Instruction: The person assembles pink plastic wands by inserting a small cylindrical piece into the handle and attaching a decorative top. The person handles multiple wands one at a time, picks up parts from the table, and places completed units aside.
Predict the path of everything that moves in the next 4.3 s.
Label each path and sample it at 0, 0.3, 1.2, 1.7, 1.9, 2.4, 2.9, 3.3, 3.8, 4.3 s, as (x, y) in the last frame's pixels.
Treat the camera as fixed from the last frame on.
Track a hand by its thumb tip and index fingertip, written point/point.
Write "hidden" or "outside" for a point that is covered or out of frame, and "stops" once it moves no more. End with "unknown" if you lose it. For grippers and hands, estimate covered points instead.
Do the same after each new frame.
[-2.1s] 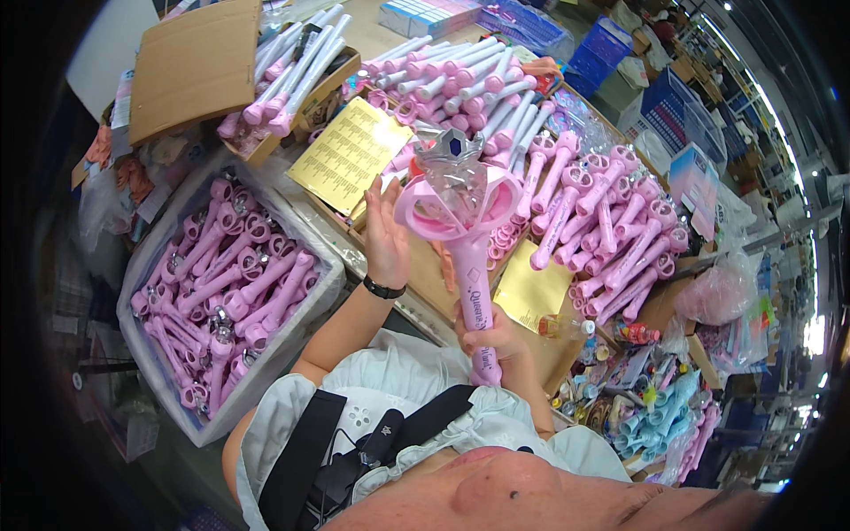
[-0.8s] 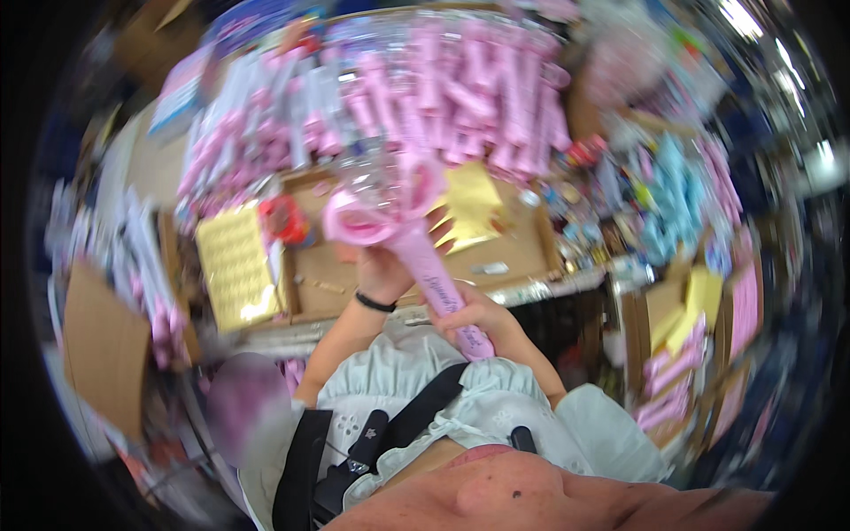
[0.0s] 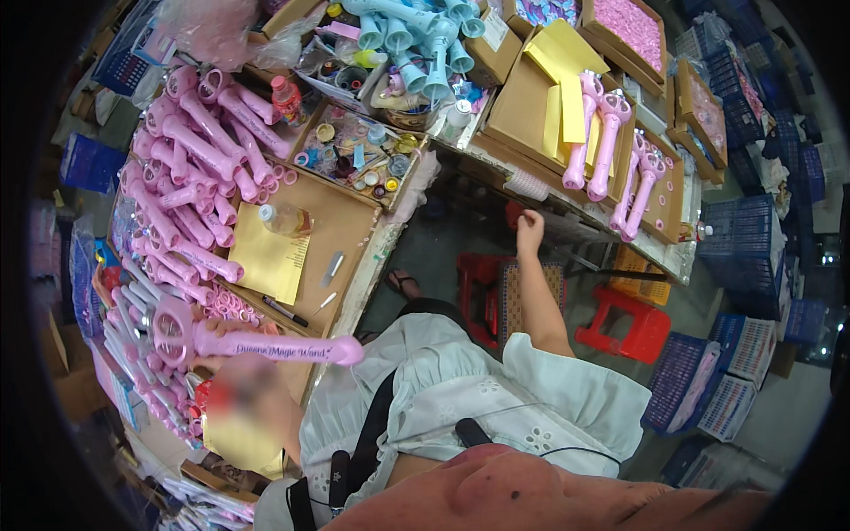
pink wand with silver crown: (239, 345) (246, 378) (241, 368) (247, 370) (248, 371) (249, 370) (280, 324) (319, 266) (288, 287) (289, 297)
tiny white sticker: hidden hidden hidden hidden hidden (539, 205) (465, 224) (300, 270) (202, 385) (193, 401)
left hand: (189, 371)/(200, 307) (198, 395)/(199, 334) (196, 382)/(202, 318) (200, 384)/(205, 322) (200, 381)/(207, 322) (201, 379)/(210, 323) (217, 353)/(235, 303) (230, 342)/(257, 281) (211, 413)/(207, 330) (209, 428)/(193, 350)
right hand: (517, 214)/(522, 211) (530, 204)/(537, 199) (535, 208)/(537, 205) (535, 208)/(538, 204) (536, 208)/(539, 204) (540, 208)/(542, 205) (533, 200)/(535, 196) (310, 283)/(304, 275) (207, 395)/(172, 331) (196, 418)/(164, 351)

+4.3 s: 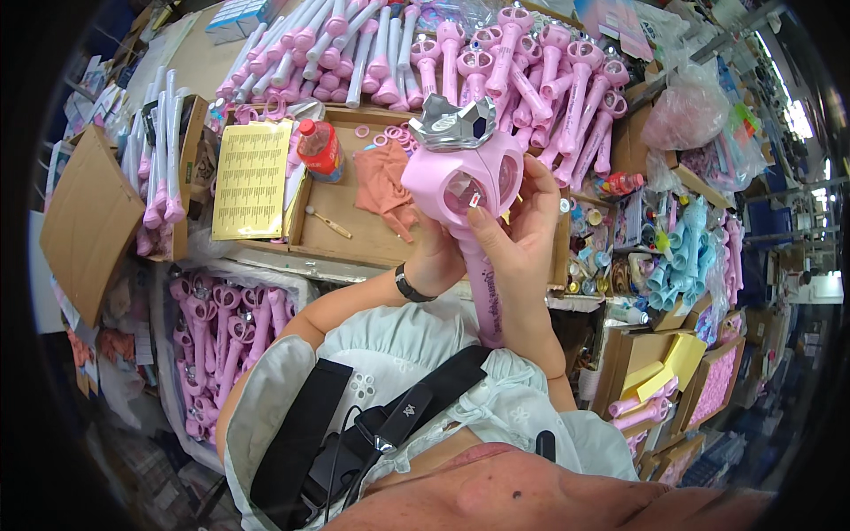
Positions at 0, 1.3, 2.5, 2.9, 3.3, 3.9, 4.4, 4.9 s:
pink wand with silver crown: (474, 232) (472, 192) (475, 113) stops
pink wand with silver crown: (278, 315) (278, 315) (278, 315) (278, 315) (281, 348) (274, 358) (262, 240) (373, 171)
left hand: (410, 209)/(485, 173) (514, 193)/(560, 211) (482, 297)/(480, 284) (382, 302)/(374, 287) (290, 338)/(292, 342) (263, 345)/(263, 341) (298, 284)/(270, 267) (380, 248)/(355, 212)
right hand: (470, 213)/(525, 157) (501, 319)/(533, 280) (598, 305)/(601, 302) (451, 260)/(448, 255) (372, 264)/(370, 259) (393, 225)/(397, 220) (399, 191)/(399, 193) (370, 148)/(370, 146)

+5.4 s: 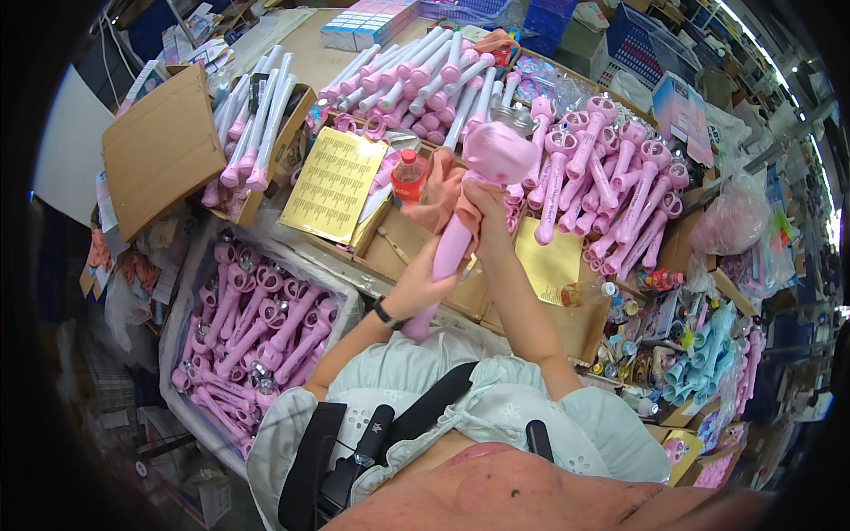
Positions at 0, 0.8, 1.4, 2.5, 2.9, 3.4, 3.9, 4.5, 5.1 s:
pink wand with silver crown: (465, 219) (422, 199) (413, 257) (335, 228) (346, 229) (347, 227) (404, 265) (406, 251) (433, 270)
orange cloth: (442, 196) (438, 281) (438, 271) (470, 295) (434, 314) (433, 294) (471, 216) (466, 220) (414, 214)
left hand: (457, 274)/(455, 243) (369, 232)/(374, 203) (405, 259)/(386, 222) (286, 240)/(319, 191) (299, 220)/(350, 196) (298, 215)/(337, 202) (419, 266)/(403, 240) (419, 282)/(389, 242) (439, 306)/(429, 257)
right hand: (472, 189)/(457, 183) (421, 290)/(431, 267) (404, 278)/(420, 235) (475, 289)/(465, 278) (444, 313)/(416, 306) (451, 279)/(449, 283) (425, 251)/(421, 247) (426, 214)/(418, 217) (509, 218)/(452, 190)

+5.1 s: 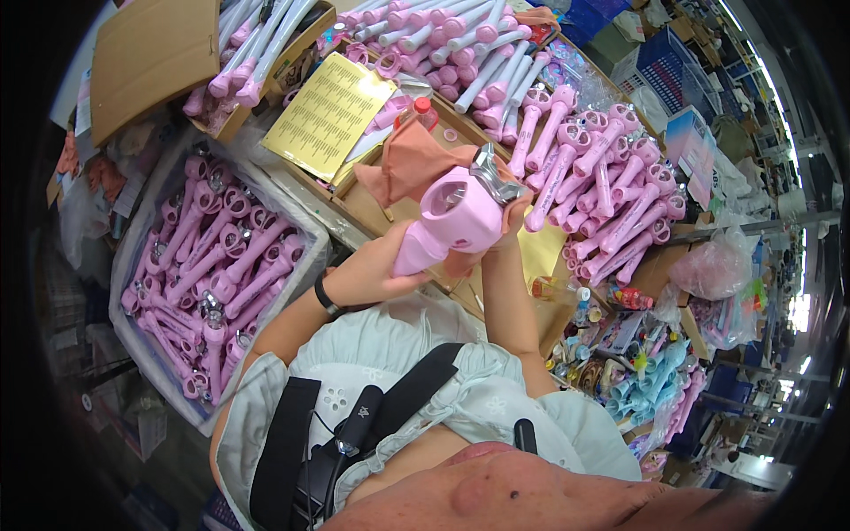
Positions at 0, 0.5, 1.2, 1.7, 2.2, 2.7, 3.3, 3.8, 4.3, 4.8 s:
pink wand with silver crown: (432, 239) (418, 238) (418, 229) (417, 237) (418, 197) (412, 246) (412, 246) (360, 229) (364, 243) (385, 249)
orange cloth: (418, 170) (473, 224) (467, 232) (485, 239) (444, 230) (465, 239) (456, 250) (429, 214) (445, 220) (445, 220)
left hand: (424, 276)/(427, 222) (432, 264)/(419, 205) (432, 251)/(417, 210) (428, 262)/(416, 217) (421, 273)/(421, 222) (418, 257)/(434, 244) (423, 251)/(426, 230) (324, 201)/(392, 209) (345, 221)/(382, 230) (382, 231)/(396, 235)
right hand: (529, 206)/(469, 156) (480, 202)/(469, 183) (486, 184)/(472, 180) (447, 236)/(485, 199) (414, 251)/(415, 221) (492, 219)/(469, 204) (480, 207)/(463, 208) (420, 226)/(423, 211) (504, 312)/(508, 309) (494, 310)/(506, 300)

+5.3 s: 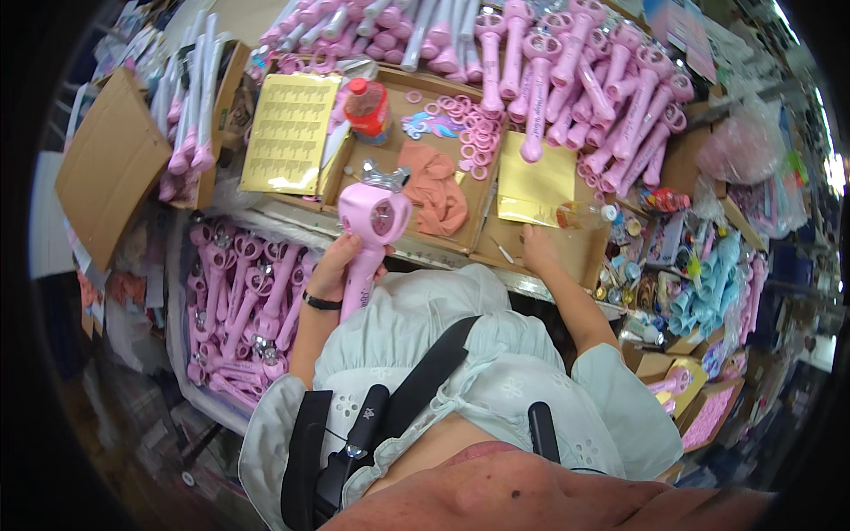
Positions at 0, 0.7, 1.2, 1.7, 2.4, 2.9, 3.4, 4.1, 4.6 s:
pink wand with silver crown: (367, 250) (366, 250) (371, 255) (351, 255) (350, 258) (357, 255) (351, 258) (321, 234) (331, 206)
small metal blade: (523, 239) (531, 233) (537, 229) (340, 237) (352, 222) (350, 227) (536, 223) (517, 245) (517, 245)
left hand: (355, 237)/(377, 231) (355, 235)/(380, 233) (372, 255)/(376, 232) (363, 268)/(345, 229) (361, 265)/(344, 225) (362, 264)/(348, 225) (348, 268)/(356, 228) (334, 230)/(310, 193) (258, 235)/(306, 160)
right hand: (526, 249)/(530, 234) (536, 242)/(540, 228) (540, 238)/(546, 231) (390, 248)/(379, 228) (395, 237)/(386, 219) (397, 236)/(388, 220) (541, 240)/(544, 226) (398, 239)/(398, 198) (439, 268)/(428, 228)

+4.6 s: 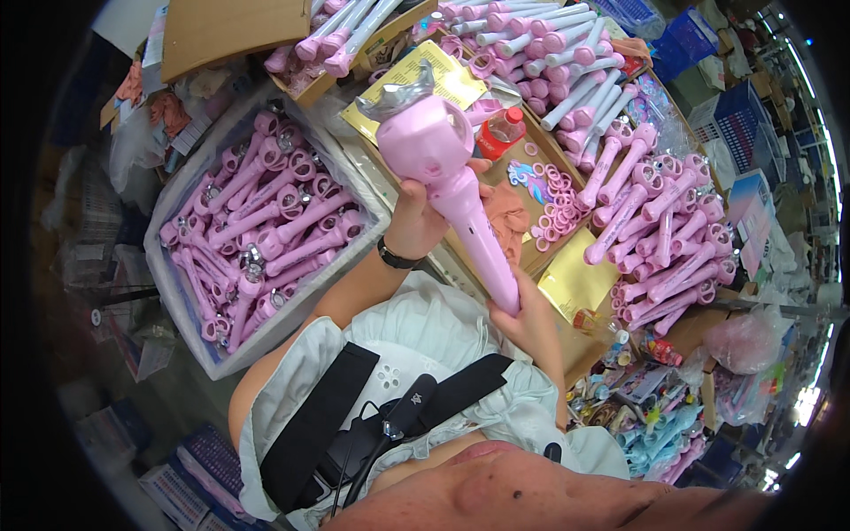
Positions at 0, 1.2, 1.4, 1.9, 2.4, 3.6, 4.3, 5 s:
pink wand with silver crown: (454, 199) (503, 236) (505, 230) (489, 187) (480, 199) (491, 228) (491, 209) (480, 214)
left hand: (396, 178)/(467, 149) (503, 230)/(491, 165) (500, 217)/(502, 180) (506, 214)/(505, 189) (461, 187)/(484, 152) (472, 170)/(447, 134) (491, 183)/(456, 135) (468, 174)/(450, 139)
right hand: (492, 304)/(504, 268) (509, 341)/(486, 304) (497, 323)/(498, 286) (480, 265)/(513, 236) (477, 282)/(505, 252) (489, 300)/(488, 280) (489, 283)/(511, 255) (483, 290)/(507, 256)

